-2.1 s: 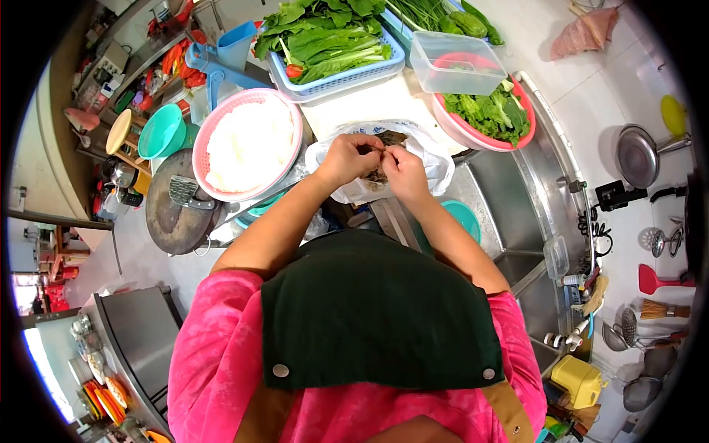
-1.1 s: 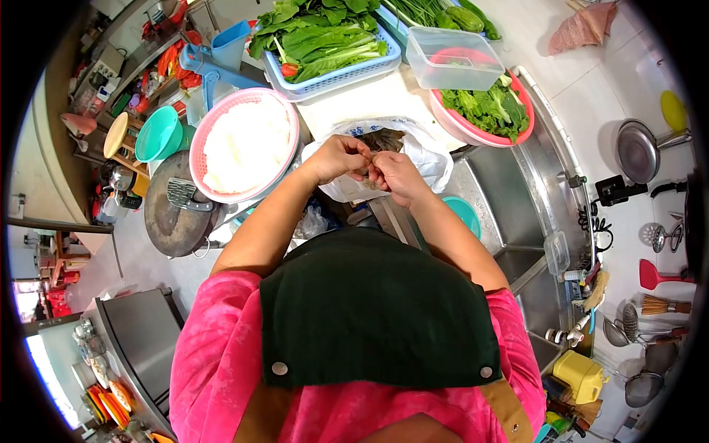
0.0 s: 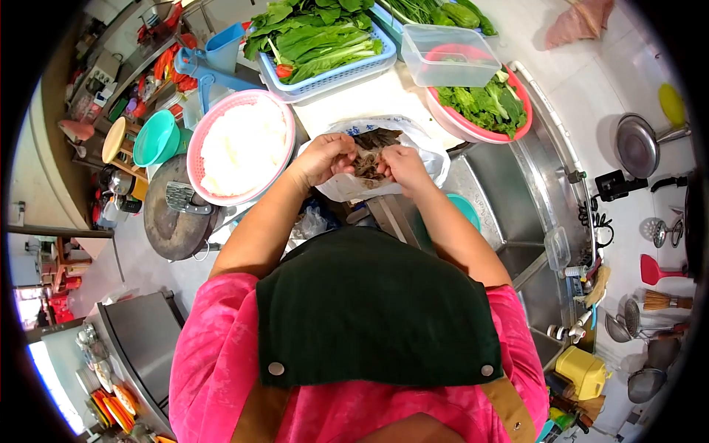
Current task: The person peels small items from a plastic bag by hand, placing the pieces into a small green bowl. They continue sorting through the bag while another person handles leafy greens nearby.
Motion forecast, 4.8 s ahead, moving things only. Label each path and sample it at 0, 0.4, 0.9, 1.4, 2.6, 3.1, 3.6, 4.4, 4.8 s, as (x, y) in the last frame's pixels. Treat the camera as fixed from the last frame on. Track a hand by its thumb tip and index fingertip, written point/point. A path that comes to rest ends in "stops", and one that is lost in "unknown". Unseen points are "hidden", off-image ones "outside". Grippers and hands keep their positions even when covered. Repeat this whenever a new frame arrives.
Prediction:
small raw shrimp: (348, 158) (374, 146) (361, 148) (369, 150) (371, 157) (365, 150) (433, 154) hidden hidden
left hand: (351, 148)/(353, 149) (347, 134)/(356, 135) (353, 135)/(361, 134) (370, 152)/(372, 146) (362, 158)/(366, 154) (352, 135)/(366, 147) (407, 127)/(414, 128) (348, 164)/(350, 157) (370, 161)/(368, 148)
right hand: (384, 153)/(379, 162) (380, 148)/(381, 146) (368, 151)/(368, 147) (375, 149)/(373, 149) (391, 146)/(392, 143) (367, 157)/(370, 147) (433, 158)/(433, 151) (495, 213)/(497, 210) (453, 178)/(444, 170)

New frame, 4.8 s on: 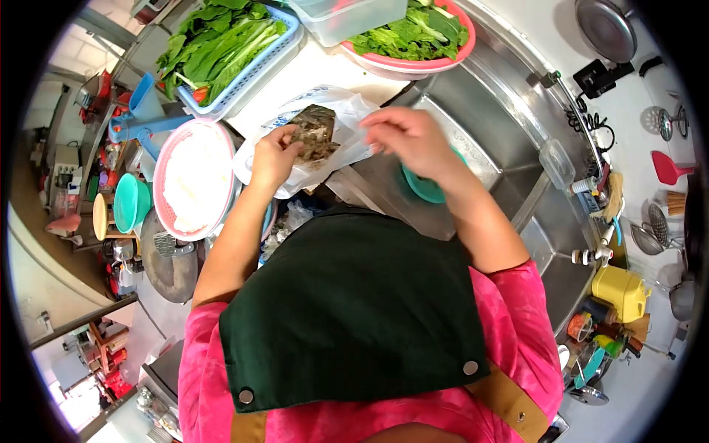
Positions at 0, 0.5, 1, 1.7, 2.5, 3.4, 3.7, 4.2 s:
left hand: (299, 145)/(295, 132) (302, 152)/(297, 131) (286, 123)/(282, 123) (301, 142)/(297, 129) (301, 144)/(299, 142) (297, 154)/(296, 153) (297, 144)/(296, 146) (292, 141)/(294, 141)
right hand: (375, 131)/(364, 127) (307, 146)/(305, 138) (296, 135)/(301, 126) (307, 135)/(313, 130) (322, 134)/(324, 133) (324, 139)/(319, 135) (319, 136)/(317, 132) (326, 128)/(324, 123)

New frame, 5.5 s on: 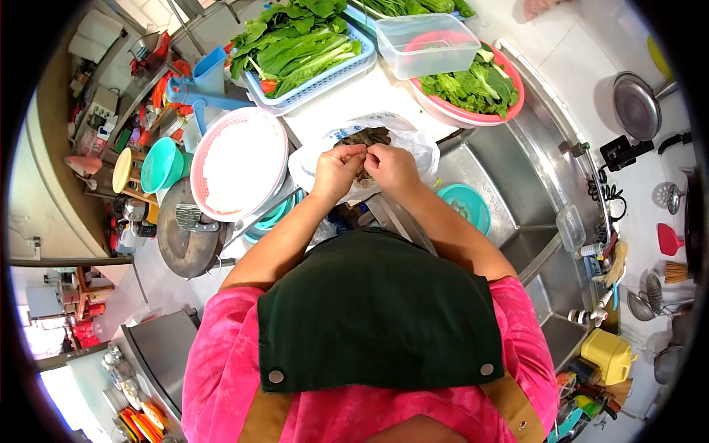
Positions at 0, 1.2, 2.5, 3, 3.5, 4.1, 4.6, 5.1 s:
left hand: (362, 156)/(363, 150) (362, 163)/(365, 154) (359, 153)/(359, 151) (359, 155)/(358, 153) (363, 162)/(364, 156) (350, 164)/(350, 160) (359, 160)/(363, 167) (363, 164)/(364, 163)

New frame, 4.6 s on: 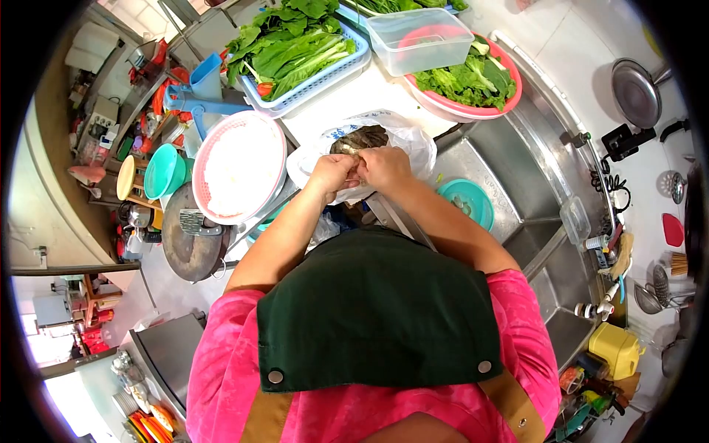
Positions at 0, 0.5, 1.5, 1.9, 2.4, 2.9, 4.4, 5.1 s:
small raw shrimp: (356, 165) (361, 159) (358, 158) (348, 152) (355, 159) (360, 156) (463, 200) hidden
left hand: (355, 159)/(360, 166) (360, 162)/(361, 162) (356, 159)/(357, 154) (345, 152)/(347, 154) (355, 161)/(353, 166) (358, 159)/(357, 157) (343, 149)/(345, 148) (350, 164)/(349, 162)
right hand: (363, 165)/(367, 163) (366, 158)/(366, 154) (370, 151)/(369, 148) (364, 156)/(358, 151) (361, 164)/(366, 163) (364, 153)/(360, 156) (467, 198)/(470, 190) (423, 175)/(420, 166)

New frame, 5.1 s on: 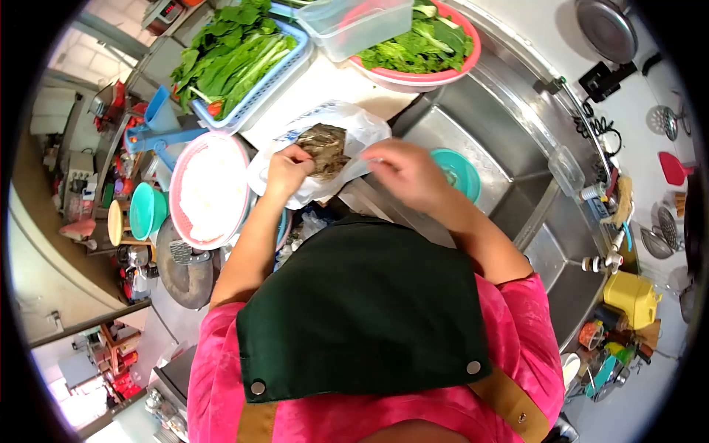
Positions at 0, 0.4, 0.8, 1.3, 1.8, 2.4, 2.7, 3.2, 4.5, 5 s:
small raw shrimp: (304, 162) (298, 169) (305, 161) (314, 153) (318, 155) (298, 157) (307, 167) (317, 149) (313, 148) (316, 153)
left hand: (309, 164)/(308, 162) (303, 171)/(299, 171) (314, 166)/(309, 157) (317, 156)/(305, 156) (310, 157)/(305, 161) (300, 160)/(301, 157) (306, 173)/(308, 158) (311, 151)/(315, 147) (313, 148)/(312, 147) (313, 158)/(317, 157)
right hand: (377, 162)/(372, 153) (325, 163)/(318, 154) (323, 160)/(322, 157) (324, 152)/(323, 153) (330, 159)/(330, 157) (336, 150)/(334, 144) (342, 140)/(342, 134) (320, 151)/(320, 141) (320, 147)/(320, 144) (323, 150)/(322, 152)

